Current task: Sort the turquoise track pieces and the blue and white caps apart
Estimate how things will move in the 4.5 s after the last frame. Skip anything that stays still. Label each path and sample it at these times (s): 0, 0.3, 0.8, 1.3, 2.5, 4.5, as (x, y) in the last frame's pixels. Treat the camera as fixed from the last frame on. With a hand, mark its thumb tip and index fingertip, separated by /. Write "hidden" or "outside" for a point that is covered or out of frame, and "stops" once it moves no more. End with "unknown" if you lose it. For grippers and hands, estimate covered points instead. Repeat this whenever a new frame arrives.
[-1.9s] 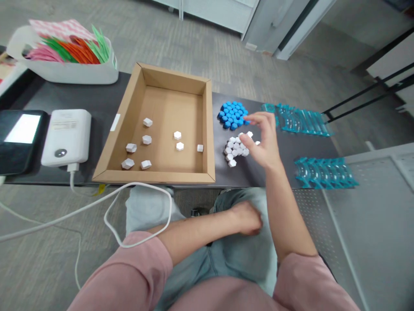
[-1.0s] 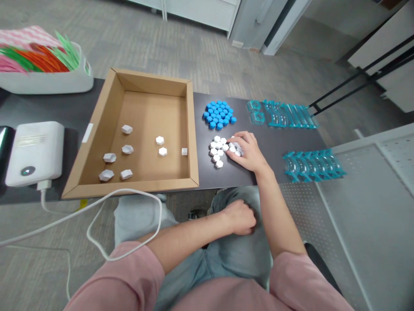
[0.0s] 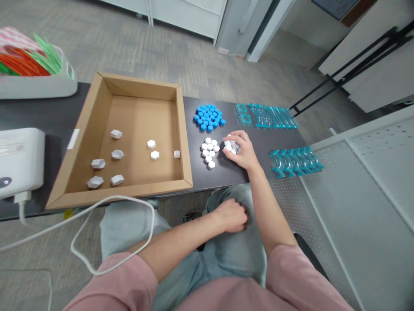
handful of white caps: (231, 147) (233, 142) (159, 141) (139, 160) hidden hidden
handful of white caps: (210, 152) (210, 152) (210, 152) (210, 152) (209, 152) (132, 160)
right hand: (220, 150)/(221, 141) (222, 145)/(223, 136) (148, 157)/(138, 135) (190, 149)/(184, 132) (204, 158)/(200, 153) (177, 105)/(175, 103)

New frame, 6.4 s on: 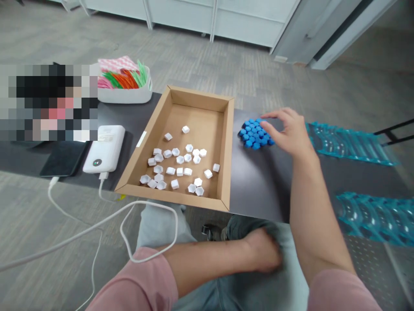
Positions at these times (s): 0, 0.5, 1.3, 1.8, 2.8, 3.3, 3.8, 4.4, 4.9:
handful of blue caps: hidden (256, 139) (256, 140) (258, 144) (263, 141) (220, 140) (172, 165) stops
handful of blue caps: hidden hidden hidden hidden hidden hidden (242, 146) (243, 149) (250, 148)
right hand: (258, 124)/(259, 118) (243, 155)/(245, 126) (244, 153)/(247, 130) (248, 148)/(249, 138) (254, 144)/(258, 138) (205, 148)/(205, 134) (229, 126)/(229, 123) (236, 157)/(237, 146) (240, 154)/(243, 148)

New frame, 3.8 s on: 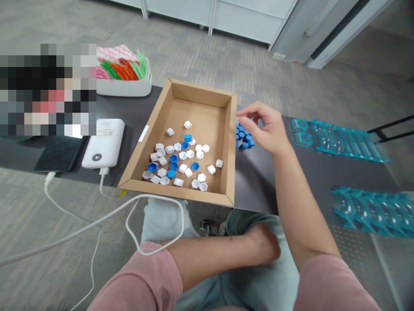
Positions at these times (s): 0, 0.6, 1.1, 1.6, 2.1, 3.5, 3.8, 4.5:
right hand: (234, 121)/(233, 119) (238, 154)/(238, 142) (242, 151)/(244, 145) (230, 147)/(233, 139) (174, 164)/(169, 164) (179, 180)/(172, 182) (209, 140)/(202, 139) (236, 144)/(237, 116)

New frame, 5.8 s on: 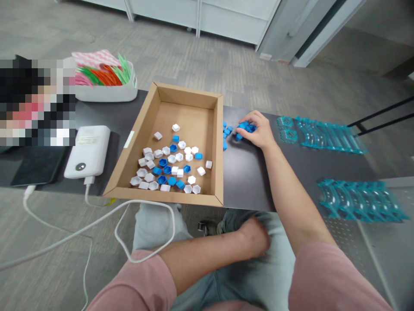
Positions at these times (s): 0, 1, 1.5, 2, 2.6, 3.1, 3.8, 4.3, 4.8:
handful of blue caps: (245, 129) (183, 149) hidden hidden hidden hidden hidden hidden hidden
handful of blue caps: (227, 134) (227, 134) (227, 134) (224, 135) (222, 138) (234, 131) (174, 127) hidden hidden
pair of blue caps: hidden hidden hidden hidden hidden hidden hidden (222, 148) (235, 141)
right hand: (233, 130)/(238, 125) (189, 152)/(190, 137) (227, 119)/(230, 115) (216, 148)/(214, 127) (214, 144)/(215, 138) (221, 131)/(226, 131) (157, 135)/(169, 128) (189, 121)/(192, 121) (231, 148)/(234, 142)

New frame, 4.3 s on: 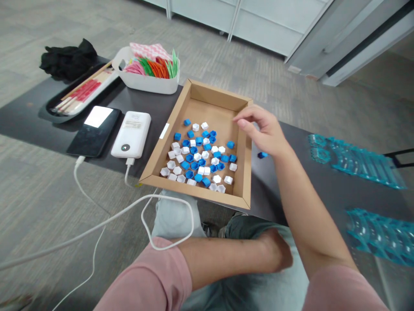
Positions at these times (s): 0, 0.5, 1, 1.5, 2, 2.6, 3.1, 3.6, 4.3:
shallow cardboard box: (205, 143) (205, 143) (205, 143) (205, 143) (205, 143) (205, 143) (205, 143) (205, 143) (226, 142)
pair of blue caps: (263, 155) (265, 150) (256, 151) (234, 163) hidden hidden hidden hidden hidden
left hand: (279, 263)/(274, 261) (274, 258)/(269, 261) (273, 259)/(267, 260) (272, 262)/(269, 263) (276, 259)/(273, 264) (282, 256)/(279, 263) (282, 254)/(276, 257) (276, 254)/(276, 260) (270, 257)/(265, 254)
right hand: (236, 123)/(233, 123) (260, 156)/(261, 150) (251, 155)/(251, 151) (242, 171)/(239, 152) (235, 156)/(235, 151) (221, 177)/(222, 175) (202, 142)/(194, 138) (222, 135)/(216, 128) (256, 151)/(255, 145)

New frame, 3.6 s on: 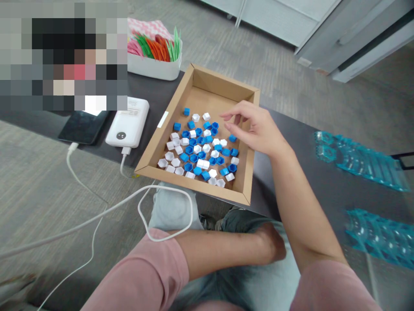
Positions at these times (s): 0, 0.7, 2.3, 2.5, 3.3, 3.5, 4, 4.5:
shallow cardboard box: (207, 133) (228, 135) (236, 139) stops
pair of square turquoise track pieces: (325, 147) (325, 147) (317, 120) (269, 99) (240, 112) stops
bunch of curved turquoise track pieces: (365, 232) (365, 232) (365, 232) (365, 232) (365, 232) (365, 232) (371, 233) (327, 208)
left hand: (271, 248)/(271, 254) (265, 251)/(260, 248) (262, 257)/(258, 254) (266, 261)/(259, 255) (269, 259)/(264, 252) (267, 258)/(265, 249) (255, 261)/(260, 251) (255, 262)/(260, 250)
right hand: (224, 126)/(219, 119) (260, 146)/(258, 140) (304, 121)/(305, 117) (260, 108)/(264, 102) (287, 126)/(276, 119) (374, 179)/(360, 167) (350, 239)/(361, 225) (313, 215)/(309, 201)

